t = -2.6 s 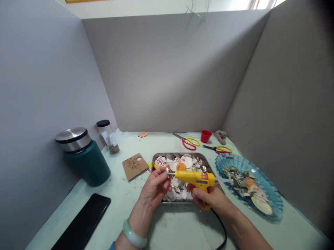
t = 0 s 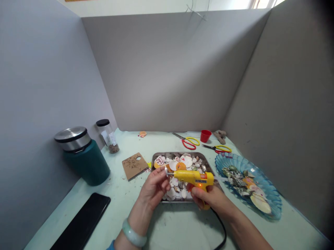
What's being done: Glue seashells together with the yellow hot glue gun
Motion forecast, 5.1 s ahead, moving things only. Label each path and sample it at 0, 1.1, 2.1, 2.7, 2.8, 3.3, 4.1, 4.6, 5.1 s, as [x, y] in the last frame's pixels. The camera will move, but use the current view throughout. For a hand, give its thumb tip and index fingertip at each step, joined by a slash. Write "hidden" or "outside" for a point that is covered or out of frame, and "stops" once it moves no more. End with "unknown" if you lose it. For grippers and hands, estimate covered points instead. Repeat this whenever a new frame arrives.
yellow hot glue gun: [197, 178] [198, 178] [198, 178] [206, 173] [205, 175] [191, 189] [196, 192] stops
right hand: [190, 187]/[187, 190] [190, 187]/[188, 190] [191, 185]/[190, 190] [197, 180]/[198, 183] [199, 180]/[200, 181] [198, 186]/[195, 177] [179, 168]/[175, 163] [179, 159]/[180, 162] [176, 164]/[177, 168]

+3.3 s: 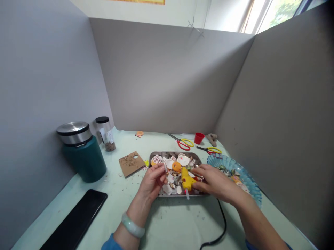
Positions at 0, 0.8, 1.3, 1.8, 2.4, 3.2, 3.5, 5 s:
right hand: [193, 181]/[190, 174] [177, 164]/[172, 160] [177, 156]/[177, 158] [175, 160]/[175, 164] [173, 163]/[175, 166] [173, 166]/[175, 167] [173, 166]/[174, 167] [175, 164]/[173, 165]

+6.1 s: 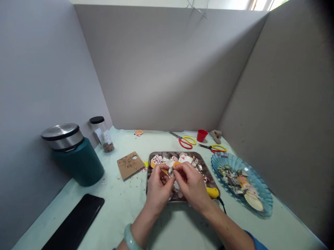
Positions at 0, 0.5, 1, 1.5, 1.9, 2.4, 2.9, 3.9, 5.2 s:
yellow hot glue gun: [198, 192] [198, 192] [198, 192] [198, 192] [198, 192] [198, 192] [198, 192] [198, 192] [211, 163]
small gray-white seashell: [170, 172] [173, 171] [171, 171] [171, 174] [172, 172] [171, 172] [172, 170] [222, 169] hidden
small gray patterned seashell: [172, 172] [174, 172] [172, 171] [173, 174] [173, 172] [173, 172] [174, 170] [224, 170] hidden
left hand: [175, 176]/[169, 169] [176, 177]/[172, 167] [177, 175]/[171, 167] [176, 179]/[172, 169] [177, 176]/[172, 167] [175, 176]/[173, 167] [174, 174]/[172, 166] [169, 169]/[166, 166] [170, 171]/[169, 169]
right hand: [177, 171]/[176, 174] [179, 169]/[175, 171] [180, 167]/[178, 172] [175, 171]/[177, 177] [178, 171]/[178, 176] [177, 172]/[176, 177] [178, 169]/[179, 175] [226, 166]/[226, 171] [211, 171]/[206, 168]

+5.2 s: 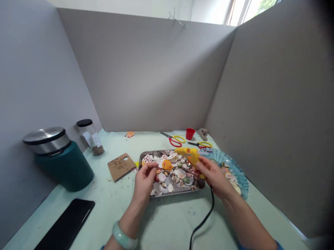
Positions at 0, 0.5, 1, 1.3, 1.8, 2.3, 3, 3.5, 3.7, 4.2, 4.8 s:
yellow hot glue gun: [191, 156] [204, 160] [203, 163] [200, 164] [197, 164] [196, 164] [195, 164] [183, 176] [184, 175] [180, 183] [181, 177]
small brown-and-white seashell: hidden hidden hidden hidden hidden hidden hidden [157, 169] [155, 165] [148, 163] [149, 165]
left hand: [158, 167]/[158, 166] [168, 174]/[169, 175] [164, 168]/[168, 166] [160, 170]/[161, 173] [168, 183]/[166, 183] [167, 172]/[168, 171] [171, 178]/[173, 180] [162, 168]/[158, 169] [158, 166]/[156, 168] [150, 164]/[149, 164] [151, 165]/[149, 161]
right hand: [194, 163]/[192, 162] [193, 167]/[191, 163] [194, 168]/[196, 171] [193, 170]/[194, 170] [191, 171]/[193, 171] [191, 172]/[191, 169] [190, 172]/[191, 169] [187, 181]/[186, 177] [189, 183]/[188, 175] [170, 171]/[171, 171] [189, 182]/[186, 177]

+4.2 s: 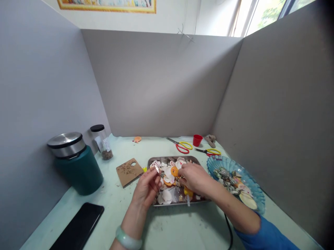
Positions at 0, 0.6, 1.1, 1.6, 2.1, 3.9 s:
yellow hot glue gun: [190, 192] [191, 185] [202, 165] [193, 177] [190, 179] [190, 180]
small brown-and-white seashell: [158, 169] [159, 171] [162, 173] stops
left hand: [160, 170]/[158, 170] [162, 172]/[158, 167] [164, 174]/[162, 170] [164, 176]/[162, 172] [163, 175]/[162, 174] [163, 173]/[162, 171]
right hand: [180, 178]/[180, 178] [200, 191]/[196, 185] [192, 172]/[188, 168] [185, 187]/[180, 185] [183, 190]/[179, 189] [183, 191]/[179, 190]

